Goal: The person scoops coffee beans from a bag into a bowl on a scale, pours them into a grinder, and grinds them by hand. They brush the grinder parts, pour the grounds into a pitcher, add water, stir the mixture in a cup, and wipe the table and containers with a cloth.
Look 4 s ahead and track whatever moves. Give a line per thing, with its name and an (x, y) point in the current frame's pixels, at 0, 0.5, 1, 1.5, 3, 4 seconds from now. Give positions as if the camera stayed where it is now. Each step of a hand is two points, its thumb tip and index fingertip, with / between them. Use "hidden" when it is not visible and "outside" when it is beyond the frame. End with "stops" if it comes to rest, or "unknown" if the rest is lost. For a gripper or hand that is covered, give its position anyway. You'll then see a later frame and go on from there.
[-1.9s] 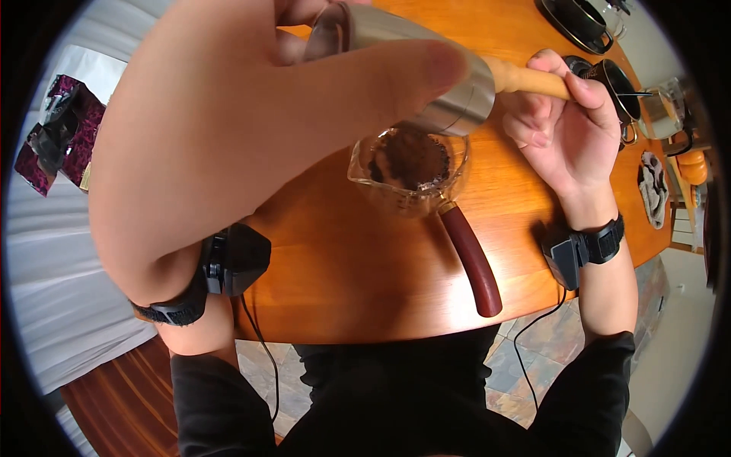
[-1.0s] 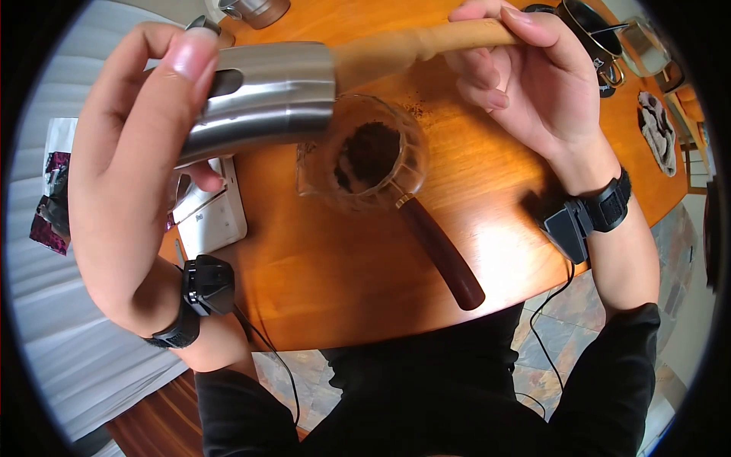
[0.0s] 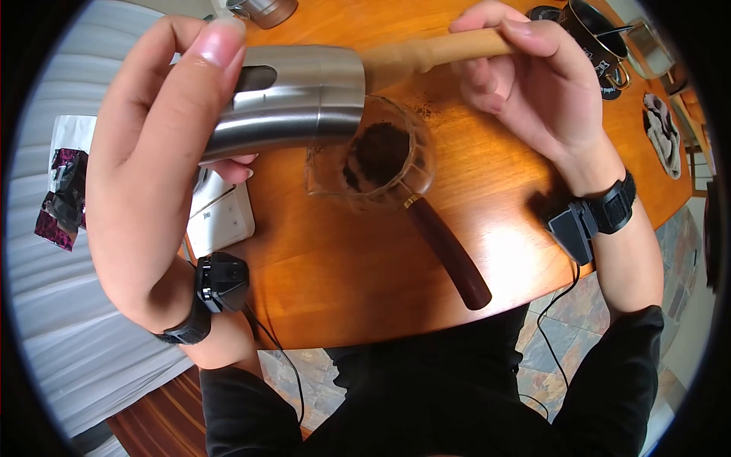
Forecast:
steel grinder catch cup: (286, 98) (286, 109) (226, 78) (187, 105) (300, 108) (258, 101)
wooden-handled brush: (417, 55) (447, 79) (454, 82) (501, 77) (431, 68) (454, 77)
left hand: (212, 29)/(235, 46) (221, 40)/(237, 62) (139, 30)/(199, 28) (137, 19)/(197, 29) (217, 50)/(241, 70) (204, 77)/(206, 61)
right hand: (522, 16)/(461, 9) (546, 17)/(514, 33) (556, 13)/(518, 24) (576, 9)/(554, 29) (502, 28)/(455, 41) (545, 15)/(522, 35)

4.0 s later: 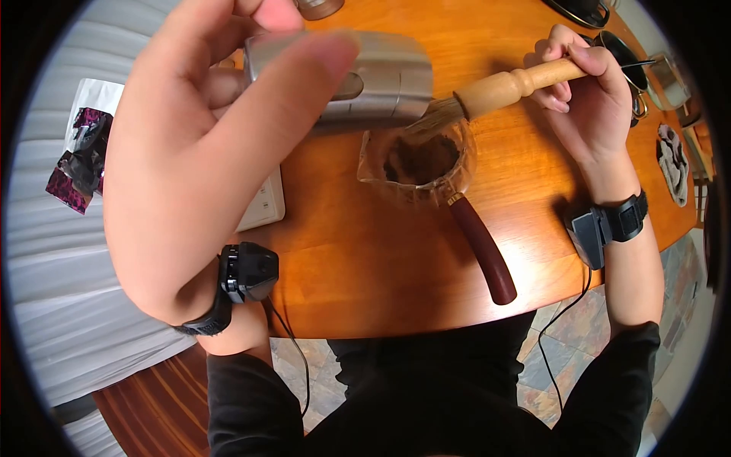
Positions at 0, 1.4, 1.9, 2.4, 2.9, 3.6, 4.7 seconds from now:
steel grinder catch cup: (348, 80) (294, 145) (312, 41) (321, 47) (316, 52) stops
wooden-handled brush: (497, 91) (492, 77) (476, 77) (468, 71) (476, 62) outside outside
left hand: (300, 45)/(297, 33) (319, 178)/(286, 114) (319, 55)/(298, 6) (329, 62)/(307, 17) (295, 211)/(305, 242) (412, 279)/(391, 293) (426, 263)/(449, 273)
right hand: (580, 46)/(559, 62) (552, 38)/(539, 49) (550, 40)/(537, 52) (545, 38)/(532, 48) (550, 36)/(536, 45) (576, 4)/(553, 2) outside

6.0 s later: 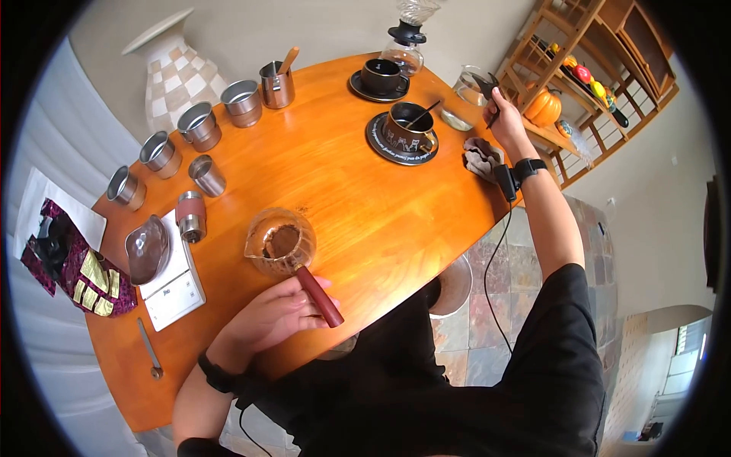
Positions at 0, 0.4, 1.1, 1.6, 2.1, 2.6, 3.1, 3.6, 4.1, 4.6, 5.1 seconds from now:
glass water carafe with black handle: (468, 98) (485, 80) (429, 167) (379, 193) (358, 200) (344, 203) (333, 204) (328, 207) (339, 202) (348, 199) (353, 194)
left hand: (303, 295)/(326, 286) (307, 298)/(323, 291) (313, 309)/(328, 303) (317, 321)/(333, 314) (315, 315)/(332, 309) stops
right hand: (495, 87)/(496, 106) (522, 72)/(519, 89) (495, 141)/(465, 122) (408, 161)/(409, 151) (368, 171)/(391, 159) (351, 178)/(380, 167) (338, 186)/(372, 168) (333, 189)/(366, 169) (355, 182)/(373, 161) (363, 178)/(380, 152) (375, 175)/(380, 144)

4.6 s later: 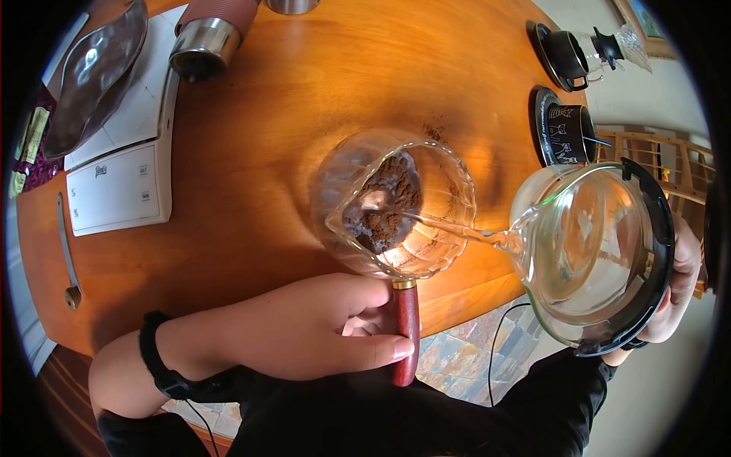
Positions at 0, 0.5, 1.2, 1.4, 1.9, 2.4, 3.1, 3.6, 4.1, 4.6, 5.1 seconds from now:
ribbed glass pitcher with wooden handle: (393, 203) (393, 203) (393, 203) (392, 203) (406, 195) (393, 172) (413, 185) (398, 177) (387, 174) (387, 168) (359, 97)
glass water carafe with black handle: (587, 254) (594, 250) (600, 246) (597, 245) (611, 212) (635, 185) (582, 127) (582, 128) (596, 127) stops
left hand: (399, 355)/(412, 337) (399, 355)/(412, 337) (397, 353)/(412, 336) (403, 353)/(416, 333) (418, 341)/(425, 321) (400, 294)/(408, 282) (409, 297)/(422, 290) (405, 292)/(413, 294) (411, 295)/(402, 299) (401, 269)/(403, 286) (401, 272)/(393, 296)
right hand: (654, 305)/(641, 233) (659, 312)/(647, 227) (658, 307)/(657, 228) (654, 303)/(649, 231) (671, 267)/(640, 217) (670, 211)/(662, 212) (610, 140)/(601, 146) (607, 143)/(601, 149) (551, 229)/(522, 217) (441, 280)/(420, 248) (466, 165)/(431, 135)

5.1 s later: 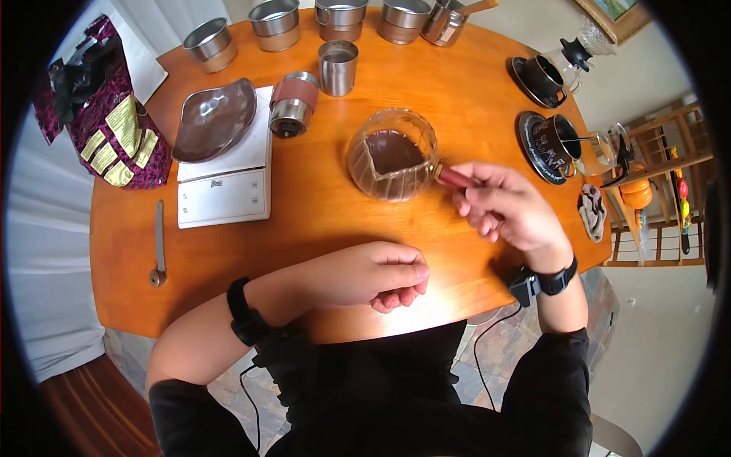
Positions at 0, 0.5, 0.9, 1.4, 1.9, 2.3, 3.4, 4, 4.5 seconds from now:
ribbed glass pitcher with wooden handle: (393, 154) (418, 131) (421, 165) (426, 149) (413, 166) (416, 185) (416, 179) (416, 166) (412, 175)
right hand: (469, 195)/(445, 177) (501, 159)/(480, 146) (517, 182)/(484, 166) (517, 165)/(485, 154) (506, 191)/(479, 165) (507, 188)/(479, 181) (506, 181)/(479, 176) (501, 184)/(481, 169) (500, 191)/(478, 181)

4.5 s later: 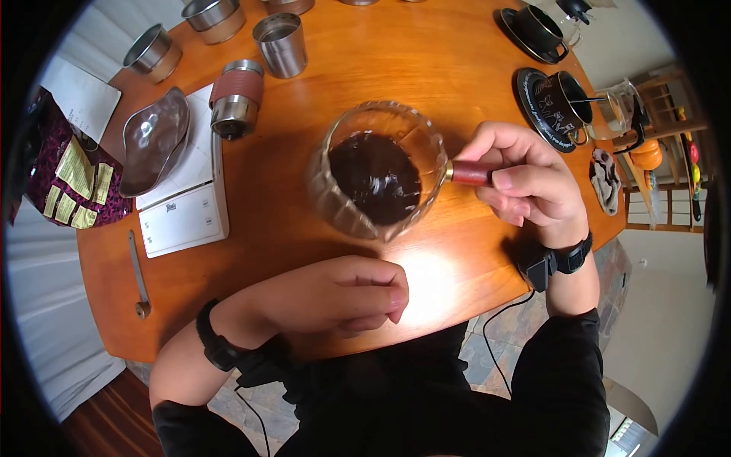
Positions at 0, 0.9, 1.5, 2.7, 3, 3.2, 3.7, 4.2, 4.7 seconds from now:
ribbed glass pitcher with wooden handle: (378, 170) (438, 111) (640, 93) (627, 89) (626, 88) (627, 86) (632, 83) (634, 80) (638, 78)
right hand: (496, 181)/(467, 170) (549, 146)/(518, 132) (674, 164)/(664, 139) (644, 153)/(641, 131) (641, 151)/(640, 130) (642, 150)/(641, 130) (644, 147)/(644, 127) stops

